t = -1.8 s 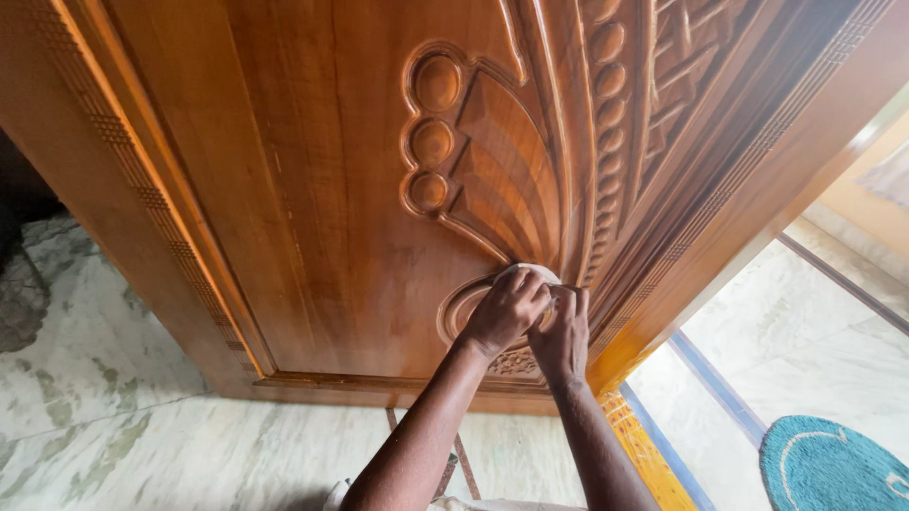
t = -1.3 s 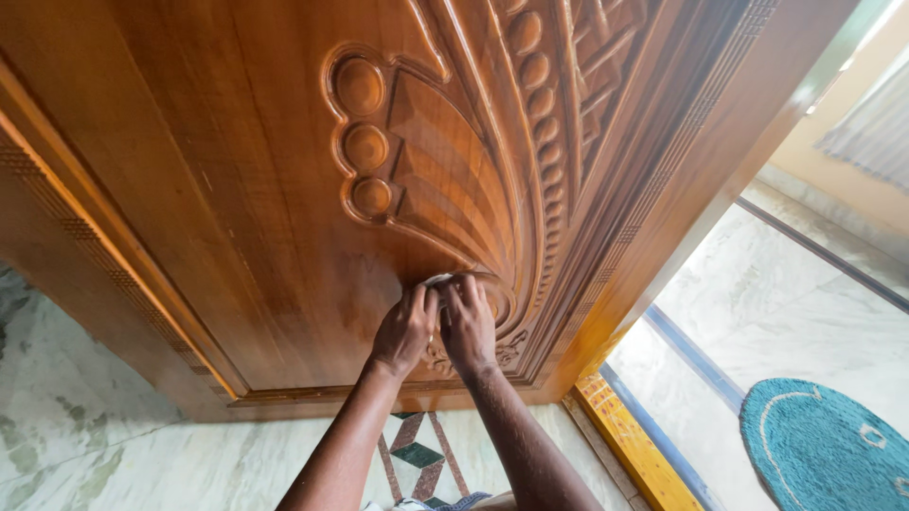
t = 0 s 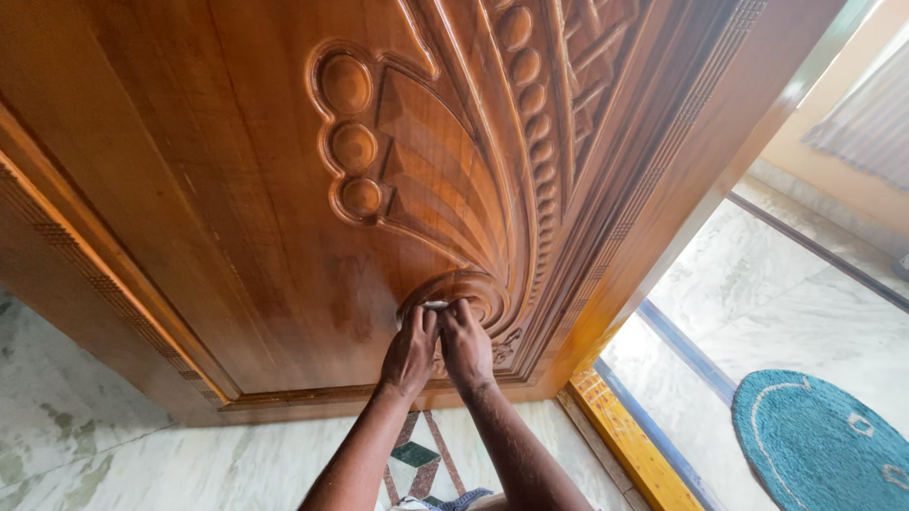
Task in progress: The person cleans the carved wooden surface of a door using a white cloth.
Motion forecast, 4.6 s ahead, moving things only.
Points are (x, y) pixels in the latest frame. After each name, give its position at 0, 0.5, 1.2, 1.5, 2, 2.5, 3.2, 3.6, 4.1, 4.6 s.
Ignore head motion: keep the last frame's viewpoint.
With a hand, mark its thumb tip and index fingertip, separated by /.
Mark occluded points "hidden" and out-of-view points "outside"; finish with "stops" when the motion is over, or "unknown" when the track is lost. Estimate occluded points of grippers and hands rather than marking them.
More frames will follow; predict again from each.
white cloth: (436, 305) (487, 336) (540, 281) (526, 322) (443, 332) (364, 266) (344, 262) (254, 177) (251, 258) (168, 140)
left hand: (434, 333)/(432, 313) (477, 332)/(479, 330) (525, 306)/(539, 285) (516, 343)/(527, 331) (451, 356)/(453, 351) (374, 295)/(379, 273) (332, 289)/(331, 251) (258, 227)/(237, 181) (287, 294)/(250, 260) (221, 197)/(148, 145)
right hand: (445, 326)/(440, 313) (491, 341)/(490, 332) (551, 297)/(554, 283) (531, 334)/(536, 327) (449, 352)/(444, 352) (386, 290)/(392, 279) (369, 304)/(349, 262) (295, 228)/(254, 176) (284, 297)/(248, 261) (203, 187)/(153, 141)

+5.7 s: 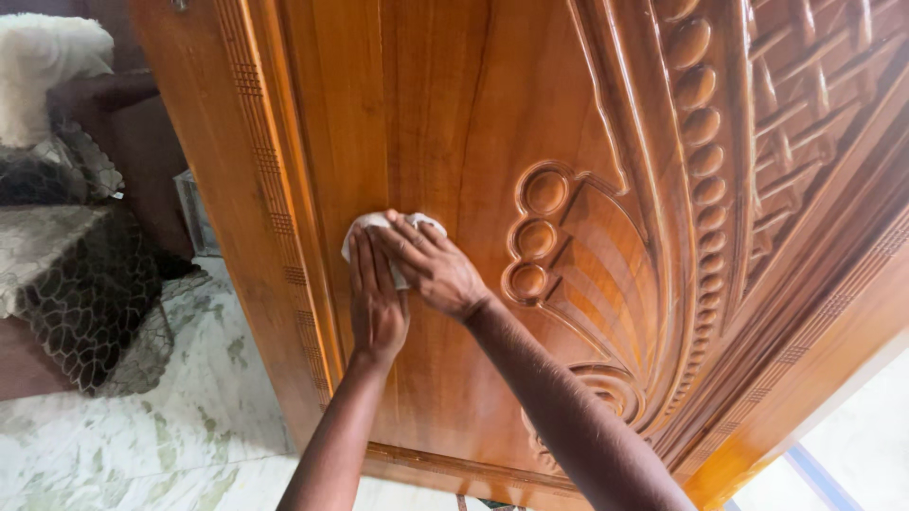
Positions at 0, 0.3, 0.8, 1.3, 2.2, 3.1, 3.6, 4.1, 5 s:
white cloth: (389, 237) (466, 164) (625, 228) (626, 262) (530, 252) (558, 343) (441, 339) (521, 310) (515, 304)
left hand: (402, 274)/(371, 239) (461, 209)/(451, 160) (597, 268)/(627, 224) (601, 283)/(636, 253) (508, 293)/(515, 255) (542, 374)/(554, 338) (427, 368)/(434, 333) (506, 345)/(517, 309) (509, 336)/(505, 298)
right hand: (402, 272)/(380, 234) (480, 200)/(463, 158) (645, 270)/(641, 229) (649, 297)/(645, 255) (540, 297)/(534, 254) (572, 363)/(568, 338) (463, 361)/(451, 338) (531, 346)/(533, 315) (516, 345)/(519, 311)

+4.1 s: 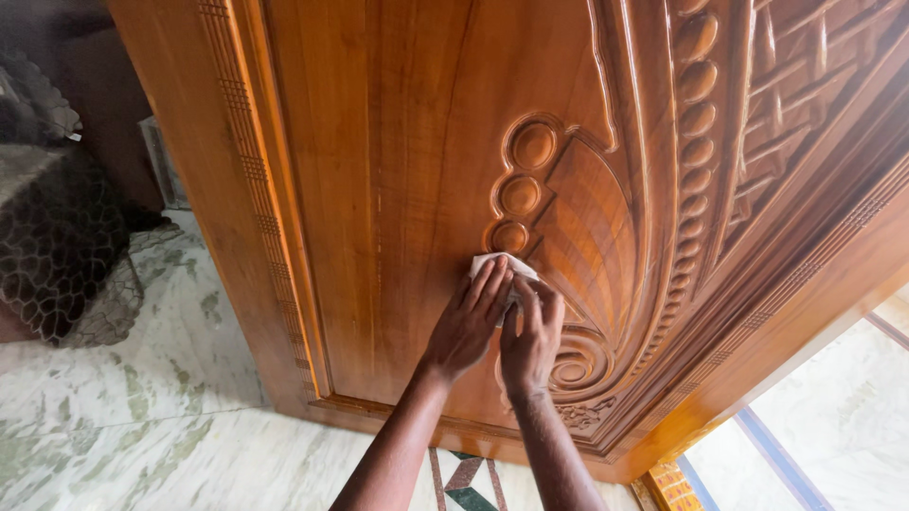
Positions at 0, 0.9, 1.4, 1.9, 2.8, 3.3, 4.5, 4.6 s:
white cloth: (507, 275) (501, 269) (438, 278) (493, 106) (369, 65) (426, 220) (367, 212) (380, 229)
left hand: (490, 310)/(503, 274) (494, 301)/(491, 263) (427, 308)/(419, 273) (474, 148)/(481, 82) (373, 120)/(333, 47) (425, 256)/(400, 211) (372, 245)/(339, 213) (388, 267)/(359, 234)
right hand: (516, 312)/(520, 280) (501, 310)/(506, 276) (442, 324)/(441, 287) (506, 162)/(495, 105) (384, 122)/(358, 69) (437, 270)/(419, 234) (373, 258)/(353, 216) (388, 274)/(373, 236)

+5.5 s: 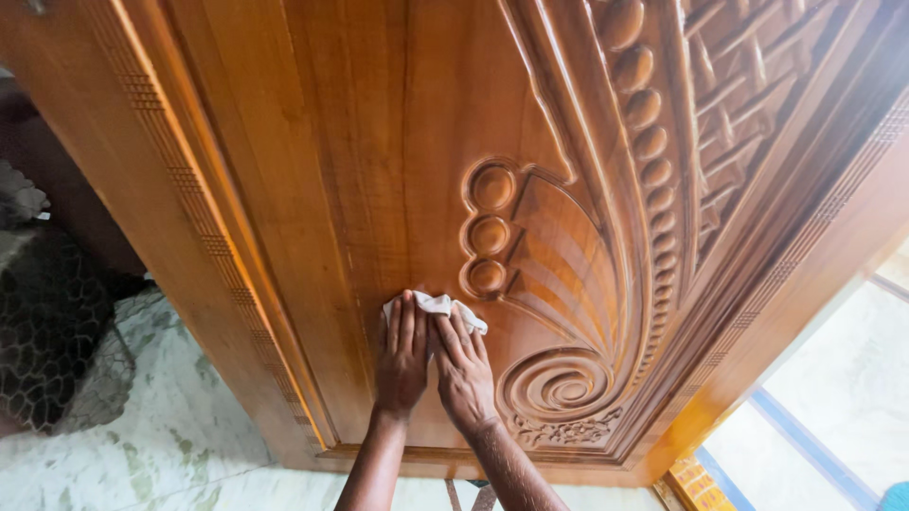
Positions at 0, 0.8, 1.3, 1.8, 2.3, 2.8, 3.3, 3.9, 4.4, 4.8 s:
white cloth: (433, 311) (470, 313) (430, 320) (513, 327) (458, 343) (412, 316) (398, 368) (429, 293) (459, 324) (445, 304)
left hand: (425, 338)/(422, 305) (449, 329)/(465, 304) (411, 336)/(419, 307) (508, 346)/(518, 326) (452, 363)/(458, 344) (398, 333)/(406, 308) (389, 382)/(396, 363) (422, 320)/(415, 289) (445, 353)/(454, 320) (427, 330)/(434, 299)
right hand: (446, 354)/(437, 320) (482, 330)/(490, 311) (446, 346)/(443, 323) (526, 343)/(535, 330) (466, 359)/(474, 347) (431, 336)/(421, 313) (409, 382)/(407, 364) (429, 341)/(429, 304) (463, 368)/(461, 334) (460, 348)/(453, 306)

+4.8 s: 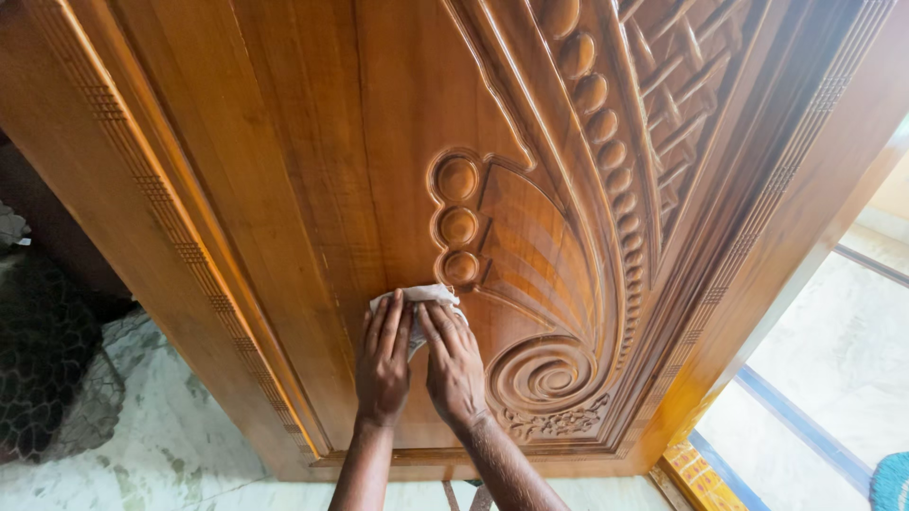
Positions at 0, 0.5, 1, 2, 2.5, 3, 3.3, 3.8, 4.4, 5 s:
white cloth: (419, 307) (434, 273) (417, 203) (295, 56) (478, 93) (378, 3) outside (252, 123) (426, 55) (526, 195)
left hand: (403, 334)/(407, 303) (414, 305)/(417, 269) (457, 282)/(470, 252) (314, 103)/(288, 33) (475, 137)/(478, 73) (390, 67)/outside (275, 41)/outside (298, 163)/(234, 110) (400, 93)/(421, 27) (509, 233)/(540, 194)
right hand: (438, 350)/(426, 308) (435, 315)/(444, 260) (451, 172)/(456, 160) (339, 98)/(304, 5) (505, 121)/(501, 53) (416, 29)/outside (270, 34)/outside (289, 153)/(244, 83) (461, 74)/outside (556, 217)/(556, 165)

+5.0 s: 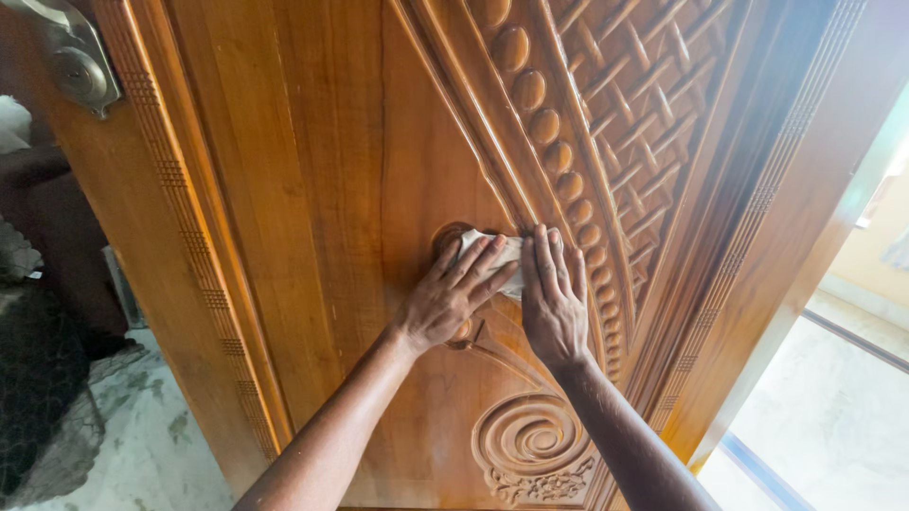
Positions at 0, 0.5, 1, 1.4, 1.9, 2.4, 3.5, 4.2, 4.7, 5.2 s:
white cloth: (504, 261) (403, 161) (331, 264) (454, 216) (539, 304) (455, 254) (531, 373) (435, 339) (379, 349) (336, 301)
left hand: (490, 293)/(516, 261) (370, 180)/(411, 154) (321, 301)/(340, 263) (436, 252)/(452, 216) (513, 339)/(544, 307) (451, 292)/(452, 255) (523, 410)/(531, 375) (442, 374)/(432, 337) (395, 383)/(377, 343) (376, 341)/(325, 307)
right hand: (531, 281)/(530, 236) (451, 190)/(435, 128) (361, 299)/(336, 259) (474, 250)/(458, 211) (533, 346)/(553, 307) (461, 291)/(465, 250) (524, 411)/(539, 375) (442, 385)/(443, 343) (389, 392)/(379, 350) (347, 345)/(330, 303)

